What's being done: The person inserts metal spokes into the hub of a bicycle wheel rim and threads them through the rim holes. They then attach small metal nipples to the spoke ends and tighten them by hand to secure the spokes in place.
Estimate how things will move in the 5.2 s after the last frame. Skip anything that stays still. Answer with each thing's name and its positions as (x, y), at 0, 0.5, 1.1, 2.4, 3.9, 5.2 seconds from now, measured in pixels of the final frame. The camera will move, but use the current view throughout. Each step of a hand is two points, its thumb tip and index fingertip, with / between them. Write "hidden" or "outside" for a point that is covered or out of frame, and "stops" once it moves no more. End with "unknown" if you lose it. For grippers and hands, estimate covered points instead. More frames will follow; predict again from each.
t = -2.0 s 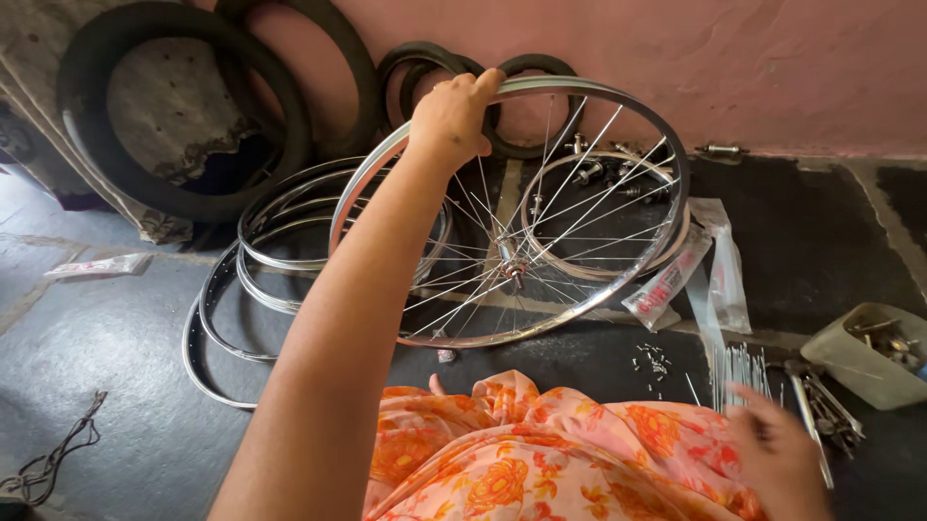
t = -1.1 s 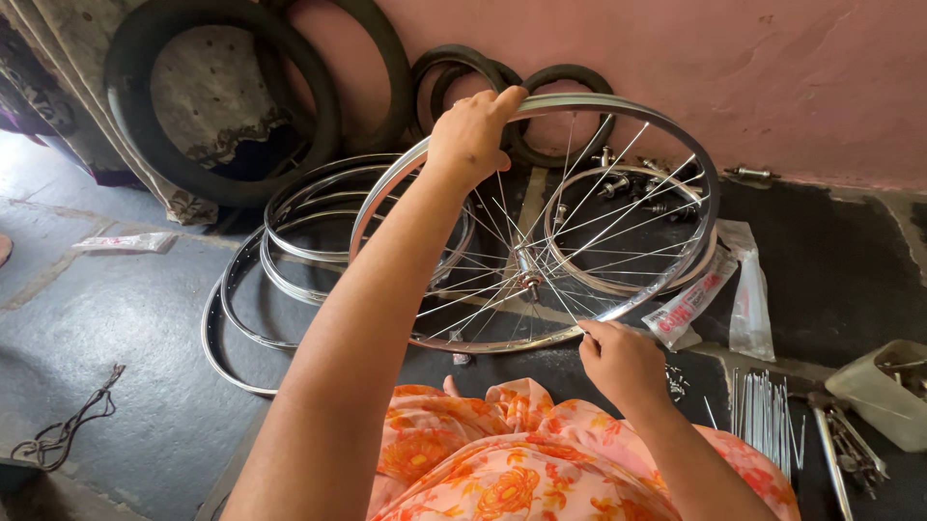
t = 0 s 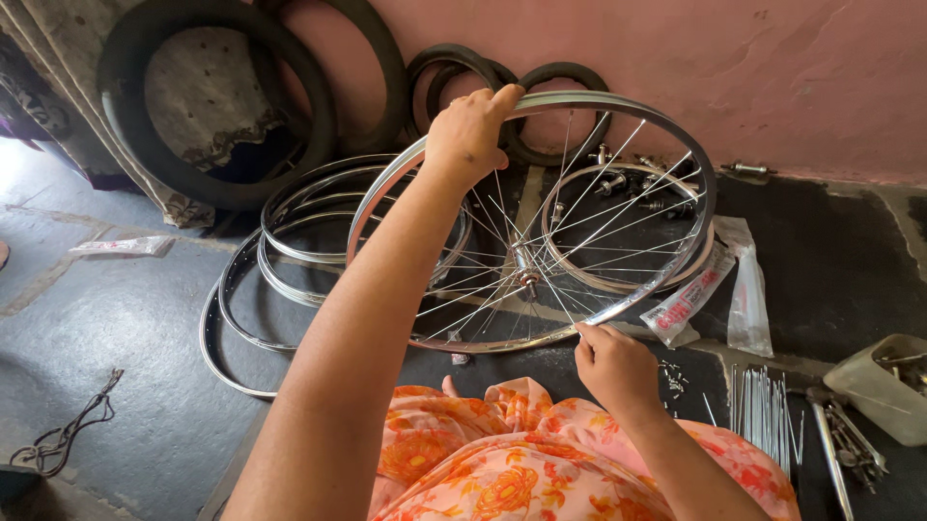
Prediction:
spoked silver bicycle wheel: (526, 246) (526, 243) (525, 240) (530, 238) (543, 235) (551, 235)
thin metal spoke: (562, 305) (582, 324) (549, 301) (548, 242) (587, 339) (596, 323)
left hand: (500, 164)/(517, 94) (503, 159)/(521, 90) (500, 157)/(518, 89) (505, 157)/(522, 93) (547, 102)/(561, 84) (574, 97)/(586, 81)
right hand: (583, 341)/(578, 325) (617, 368)/(610, 349) (564, 332)/(562, 319) (551, 274)/(562, 258) (622, 409)/(624, 395) (626, 364)/(626, 355)

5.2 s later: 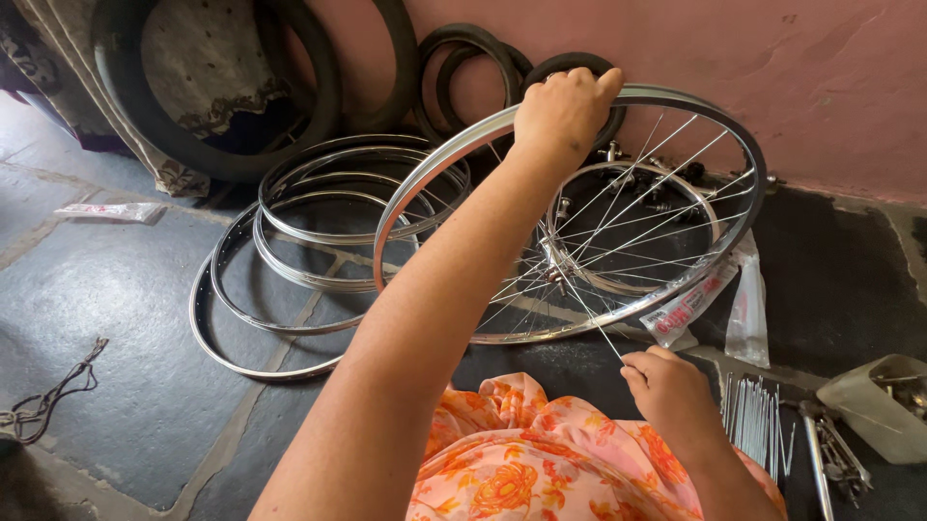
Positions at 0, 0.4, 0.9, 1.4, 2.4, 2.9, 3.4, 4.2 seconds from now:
spoked silver bicycle wheel: (559, 237) (561, 234) (562, 233) (563, 238) (578, 237) (555, 235) (547, 233) (556, 239)
thin metal spoke: (598, 327) (598, 320) (587, 305) hidden hidden hidden hidden hidden
thin metal spoke: hidden hidden hidden hidden hidden hidden (556, 341) (576, 349)
left hand: (592, 101)/(604, 85) (592, 98)/(602, 86) (594, 101)/(612, 81) (602, 130)/(630, 82) (484, 148)/(478, 110) (553, 141)/(593, 68) (517, 100)/(563, 67) (543, 105)/(587, 75)
right hand: (626, 369)/(625, 359) (627, 363)/(626, 355) (593, 329)/(603, 317) (662, 367)/(677, 346) (767, 497)/(781, 488) (786, 489)/(801, 476) (589, 451)/(579, 417) (591, 416)/(582, 384)

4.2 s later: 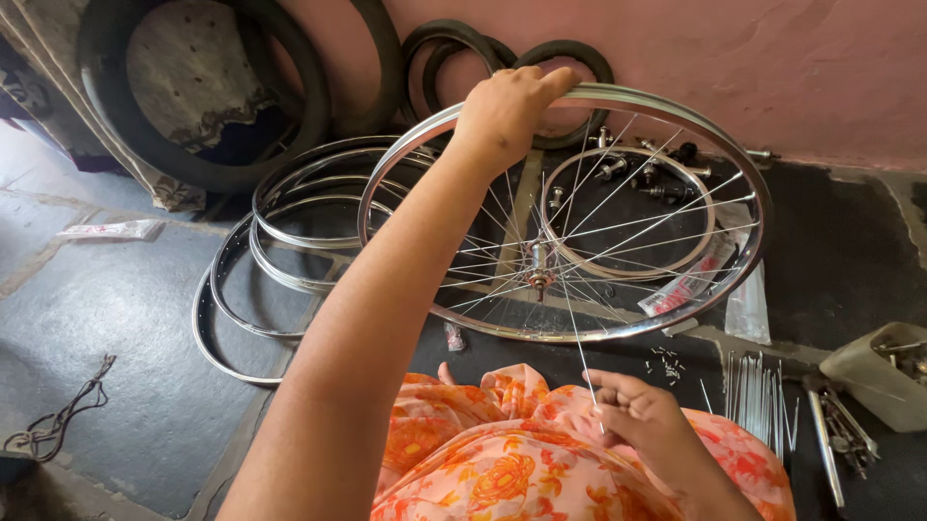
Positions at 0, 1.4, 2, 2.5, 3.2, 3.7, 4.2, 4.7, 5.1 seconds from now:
thin metal spoke: (579, 347) (569, 333) (576, 334) (576, 334) (577, 339) (561, 315) hidden hidden hidden
left hand: (527, 110)/(568, 78) (519, 118)/(565, 81) (521, 118)/(570, 80) (521, 117)/(569, 82) (525, 127)/(576, 77) (527, 124)/(575, 79) (525, 135)/(573, 82) (546, 120)/(581, 72) (515, 147)/(553, 68)
right hand: (598, 414)/(588, 382) (588, 378)/(576, 352) (595, 374)/(585, 349) (593, 379)/(584, 349) (598, 386)/(589, 358) (572, 338)/(568, 323) (638, 338)/(638, 322) (758, 485)/(769, 485) (770, 488)/(783, 488)

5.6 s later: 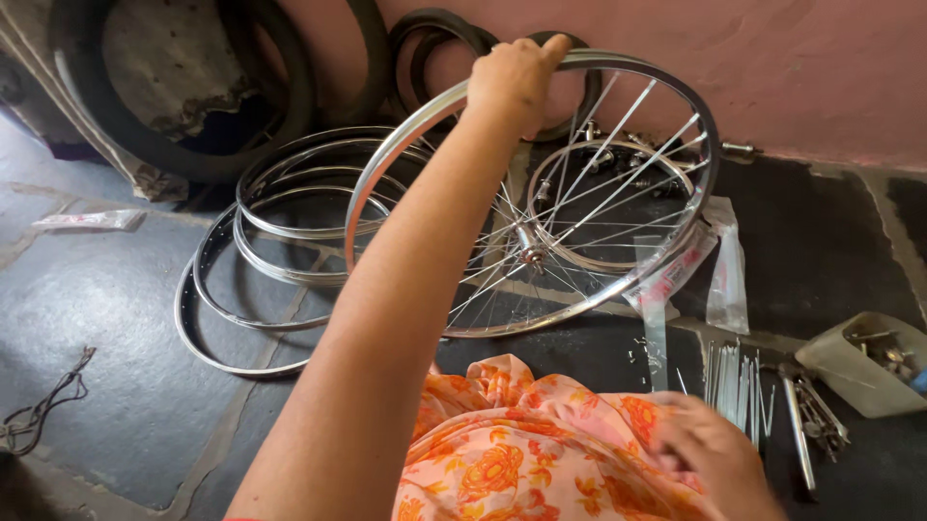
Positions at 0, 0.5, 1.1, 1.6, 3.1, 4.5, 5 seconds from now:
spoked silver bicycle wheel: (530, 221) (533, 223) (534, 224) (532, 225) (533, 224) (560, 230) (552, 224)
thin metal spoke: (656, 333) (557, 337) (660, 346) (569, 343) (552, 305) hidden hidden
left hand: (520, 120)/(552, 53) (520, 111)/(565, 54) (542, 96)/(576, 57) (545, 101)/(569, 65) (535, 98)/(566, 60) (652, 115)/(642, 79) (631, 76)/(586, 59)
right hand: (673, 426)/(665, 408) (577, 387)/(566, 368) (615, 336)/(596, 330) (554, 326)/(540, 313) (534, 321)/(539, 290) (698, 399)/(696, 385) (742, 406)/(767, 393)

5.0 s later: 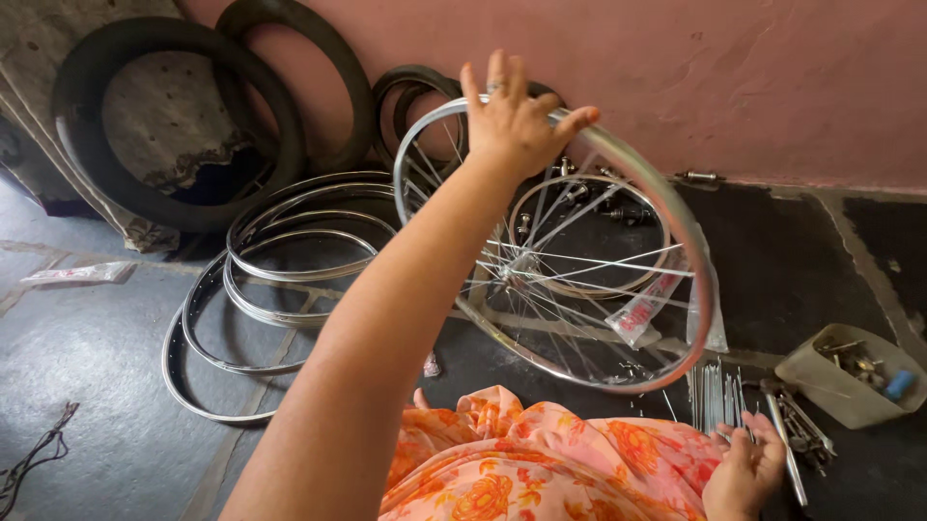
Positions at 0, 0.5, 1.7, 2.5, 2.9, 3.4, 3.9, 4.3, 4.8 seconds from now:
spoked silver bicycle wheel: (533, 253) (485, 259) (502, 257) (500, 255) (501, 255) (500, 256) (492, 258) stops
left hand: (591, 118)/(551, 105) (488, 138)/(500, 94) (522, 150)/(522, 107) (511, 140)/(520, 111) (518, 140)/(528, 108) (513, 129)/(518, 101) (515, 130)/(522, 103) (520, 132)/(530, 106) (513, 131)/(521, 102)
right hand: (735, 424)/(757, 409) (566, 336)/(590, 287) (605, 370)/(606, 361) (598, 263)/(590, 264) (557, 261)/(552, 271) (552, 248)/(550, 249) (549, 296)/(549, 291) (578, 259)/(580, 248) (587, 290)/(583, 287)

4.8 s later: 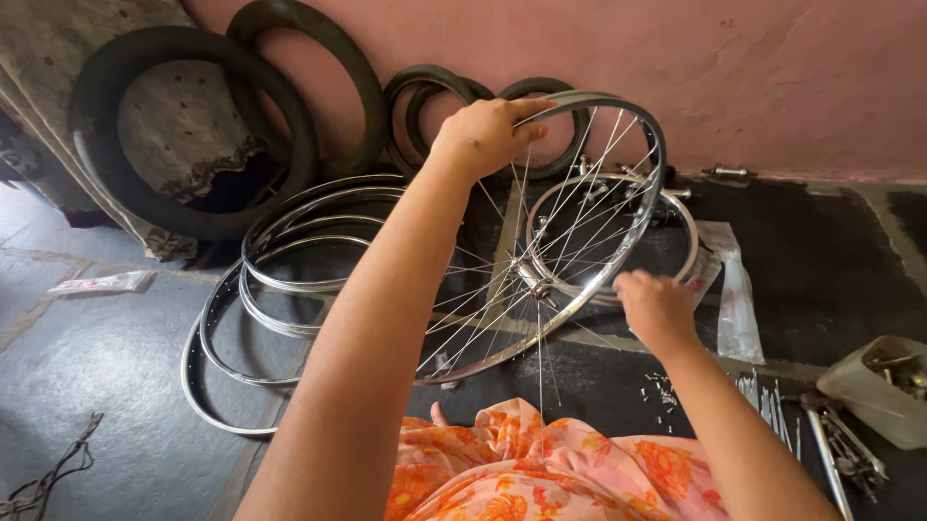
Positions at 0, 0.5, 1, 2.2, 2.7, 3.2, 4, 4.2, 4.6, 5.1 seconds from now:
left hand: (544, 130)/(551, 98) (554, 133)/(561, 91) (509, 139)/(506, 94) (526, 149)/(523, 108) (510, 147)/(511, 105) (489, 147)/(481, 120) (420, 342)/(411, 335) (452, 362)/(415, 331) (452, 270)/(463, 239) (429, 350)/(396, 312)
right hand: (621, 292)/(616, 290) (644, 338)/(627, 318) (646, 396)/(646, 398) (557, 254)/(553, 256) (519, 318)/(516, 319) (488, 385)/(474, 358) (535, 391)/(529, 384) (549, 398)/(546, 393) (558, 420)/(550, 404) (557, 424)/(549, 415)

